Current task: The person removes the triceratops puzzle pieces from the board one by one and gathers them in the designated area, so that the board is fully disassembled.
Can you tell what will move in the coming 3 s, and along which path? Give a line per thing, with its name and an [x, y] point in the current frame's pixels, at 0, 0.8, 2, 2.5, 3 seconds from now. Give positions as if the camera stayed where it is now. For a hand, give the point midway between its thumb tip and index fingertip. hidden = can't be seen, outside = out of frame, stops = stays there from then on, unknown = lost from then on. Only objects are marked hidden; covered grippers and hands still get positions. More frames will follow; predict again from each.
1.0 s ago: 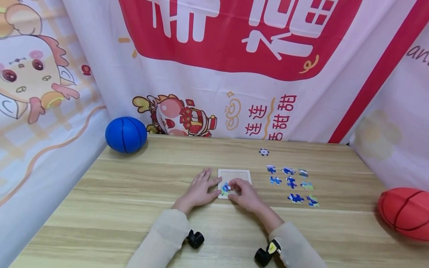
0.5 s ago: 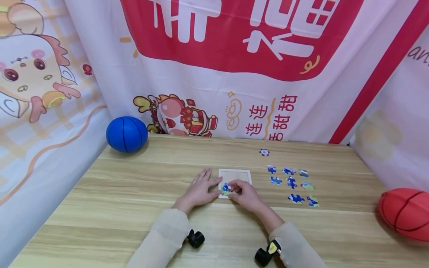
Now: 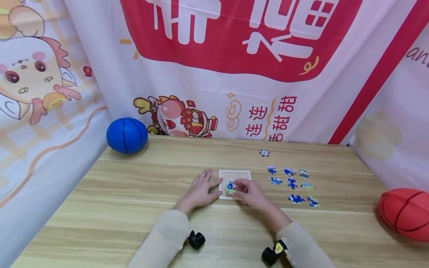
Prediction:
blue and green jigsaw piece: [230, 188] [263, 181] [282, 193] [278, 195] hidden
right hand: [229, 188] [262, 180] [281, 193] [278, 193] unknown

